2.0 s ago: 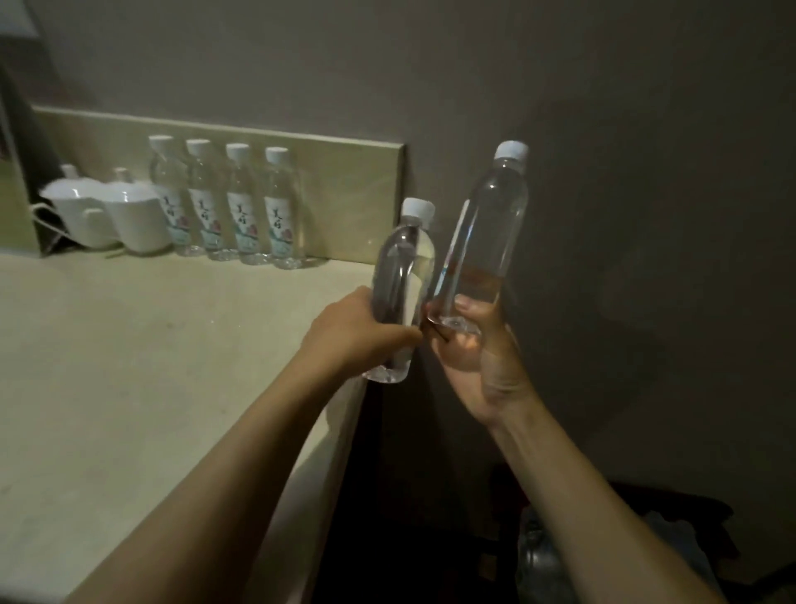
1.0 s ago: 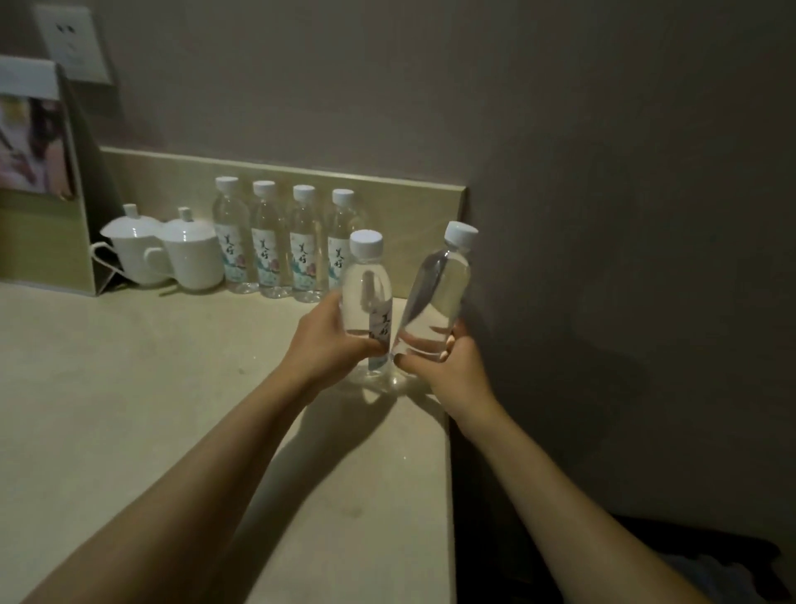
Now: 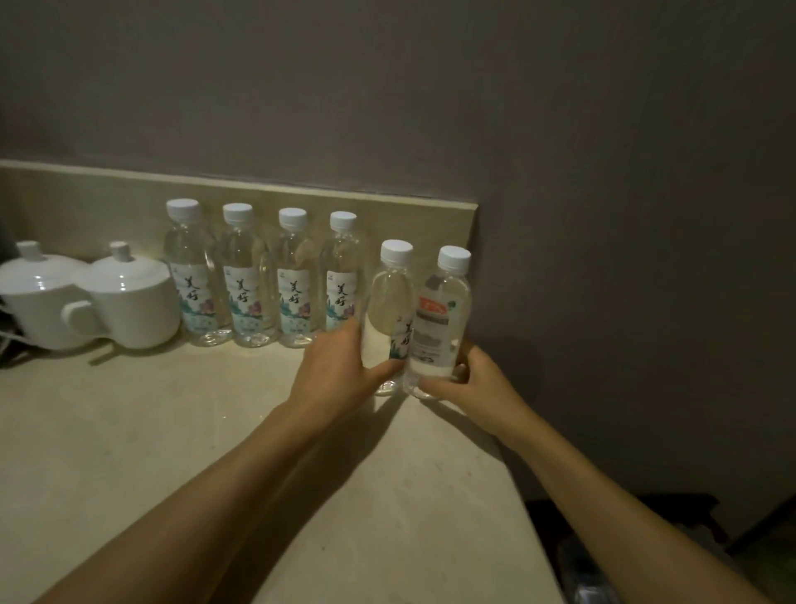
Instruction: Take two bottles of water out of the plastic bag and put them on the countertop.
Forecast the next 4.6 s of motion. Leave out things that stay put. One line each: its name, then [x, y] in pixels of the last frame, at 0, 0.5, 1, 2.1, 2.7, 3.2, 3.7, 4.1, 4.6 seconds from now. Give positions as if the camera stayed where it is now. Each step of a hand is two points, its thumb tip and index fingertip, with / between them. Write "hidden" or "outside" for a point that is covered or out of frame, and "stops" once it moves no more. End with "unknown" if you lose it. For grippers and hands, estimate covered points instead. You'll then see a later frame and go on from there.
clear water bottle with white cap: [389, 319] [393, 313] [391, 311] [395, 300] [396, 292] [385, 284] stops
clear water bottle with white cap: [440, 324] [443, 318] [442, 319] [445, 304] [439, 292] [430, 285] stops
left hand: [406, 358]/[374, 331] [395, 350]/[385, 330] [408, 355]/[385, 323] [398, 338]/[382, 327] [399, 328]/[372, 328] [383, 329]/[373, 333] [387, 325]/[379, 329] stops
right hand: [414, 385]/[426, 345] [414, 368]/[437, 336] [415, 366]/[437, 339] [419, 351]/[445, 337] [416, 336]/[441, 321] [408, 328]/[435, 315] stops

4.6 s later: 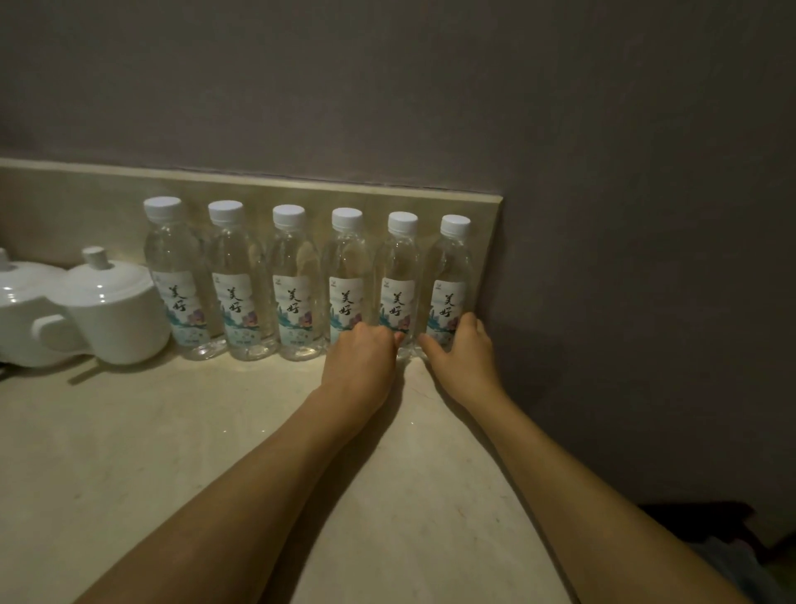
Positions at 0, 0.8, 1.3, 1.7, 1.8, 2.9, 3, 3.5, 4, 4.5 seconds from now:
clear water bottle with white cap: hidden hidden hidden hidden hidden hidden hidden hidden outside [751, 563]
left hand: [401, 330]/[385, 344] [444, 338]/[426, 380] outside outside outside outside outside outside outside [719, 550]/[755, 591]
right hand: [423, 333]/[450, 318] [476, 344]/[482, 333] outside outside outside outside outside outside outside/[681, 596] [740, 565]/[747, 543]

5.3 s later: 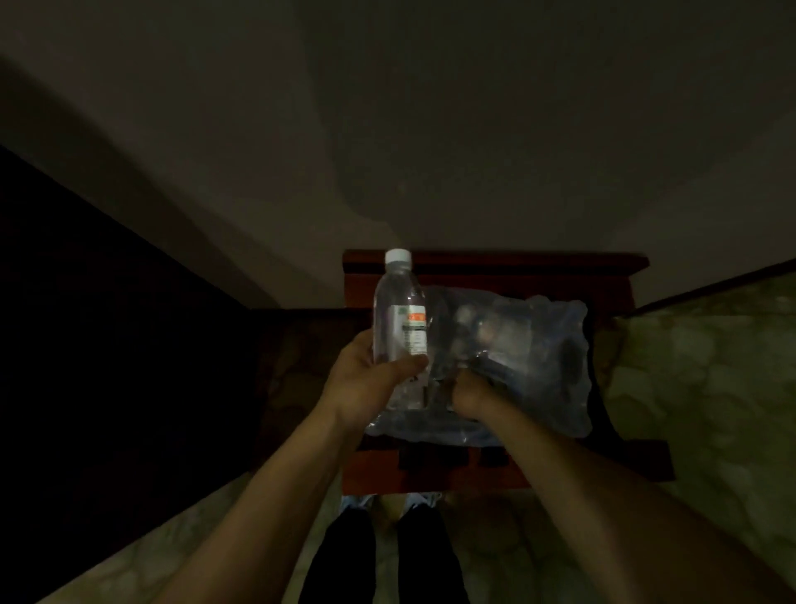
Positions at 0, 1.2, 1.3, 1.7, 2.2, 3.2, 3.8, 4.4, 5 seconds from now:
clear water bottle with white cap: [400, 331] [400, 349] [402, 339] [341, 250] hidden hidden hidden hidden hidden
clear water bottle with white cap: hidden [487, 387] [492, 364] [458, 296] hidden hidden hidden hidden hidden
left hand: [424, 361]/[408, 338] [421, 398]/[393, 353] [424, 394]/[393, 341] [383, 350]/[322, 246] unknown
right hand: [445, 382]/[442, 389] [480, 365]/[504, 355] [489, 342]/[515, 328] [462, 214]/[506, 173] unknown

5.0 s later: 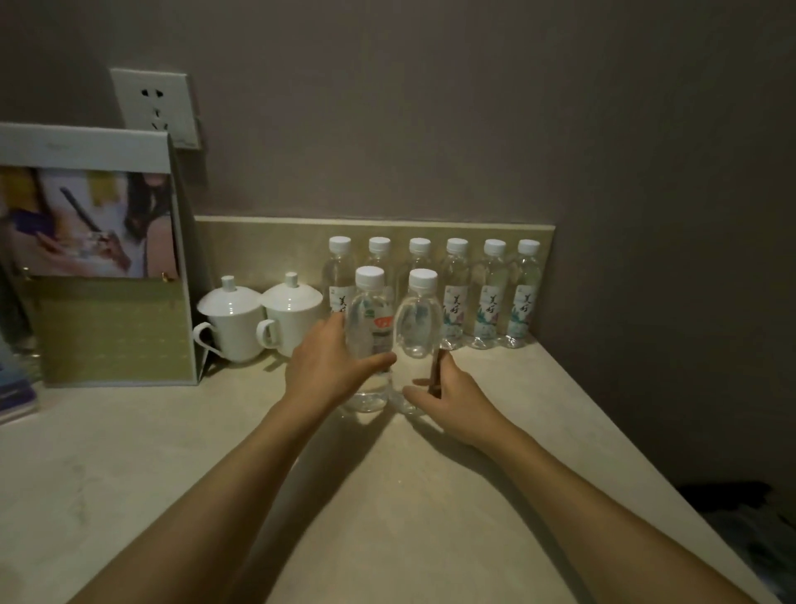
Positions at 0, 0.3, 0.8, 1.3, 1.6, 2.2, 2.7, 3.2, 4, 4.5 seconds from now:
clear water bottle with white cap: [368, 339] [362, 335] [359, 333] [356, 332] [355, 332] [347, 330] [344, 320] stops
clear water bottle with white cap: [417, 341] [412, 339] [406, 340] [402, 333] [400, 331] [392, 327] [386, 319] stops
left hand: [395, 353]/[359, 320] [374, 355]/[362, 301] [375, 340]/[361, 305] [373, 337]/[363, 300] [380, 355]/[349, 318] [356, 370]/[343, 346] [355, 357]/[330, 338] [354, 348]/[333, 332] [353, 349]/[332, 331] [346, 331]/[323, 327]
right hand: [402, 388]/[416, 360] [379, 382]/[423, 352] [383, 386]/[413, 358] [380, 376]/[409, 351] [379, 374]/[408, 346] [372, 365]/[396, 346] [368, 353]/[395, 336] [367, 347]/[396, 331] [367, 347]/[396, 334] [379, 340]/[411, 322]

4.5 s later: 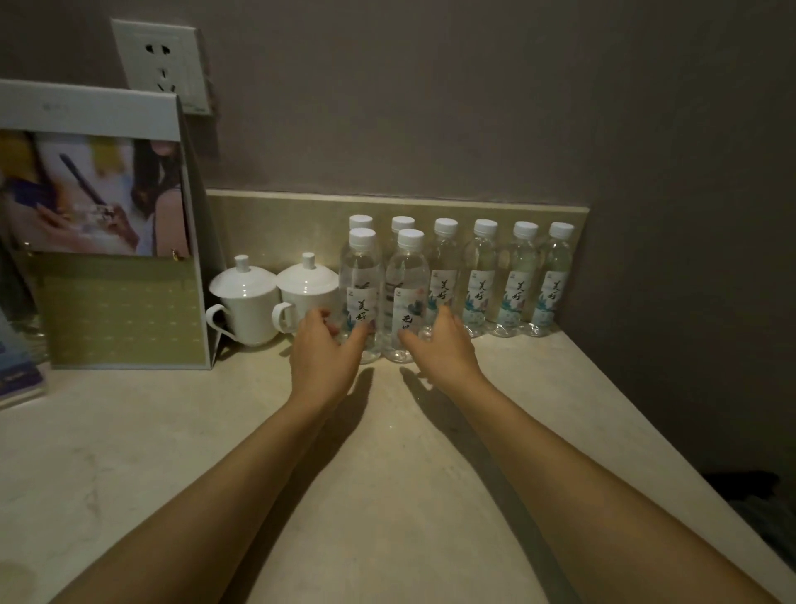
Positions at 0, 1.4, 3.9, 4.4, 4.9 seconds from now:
clear water bottle with white cap: hidden hidden hidden outside [742, 522]
left hand: [365, 316]/[340, 310] outside [782, 577]/[749, 555] outside/[772, 538] [769, 524]/[730, 516]
right hand: [399, 325]/[431, 306] outside [753, 556]/[740, 554] outside [749, 567]/[748, 569]

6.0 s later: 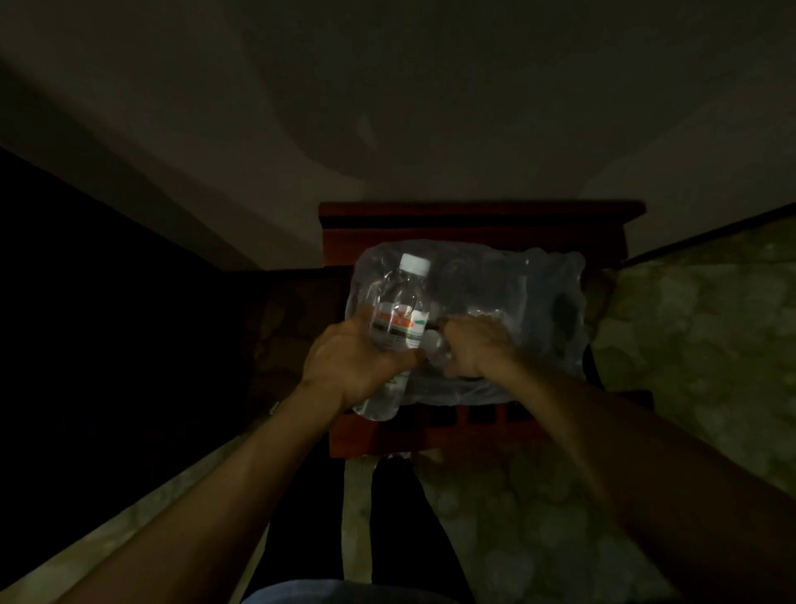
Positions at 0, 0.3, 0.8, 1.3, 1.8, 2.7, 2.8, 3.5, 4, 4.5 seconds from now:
clear water bottle with white cap: [396, 334] [387, 340] [357, 234] hidden hidden hidden hidden hidden hidden hidden
clear water bottle with white cap: [438, 347] [457, 351] [485, 223] hidden hidden hidden hidden hidden hidden hidden
left hand: [428, 346]/[393, 305] [426, 352]/[387, 316] [441, 278]/[362, 201] unknown
right hand: [441, 368]/[440, 339] [446, 371]/[449, 329] [429, 263]/[452, 210] unknown

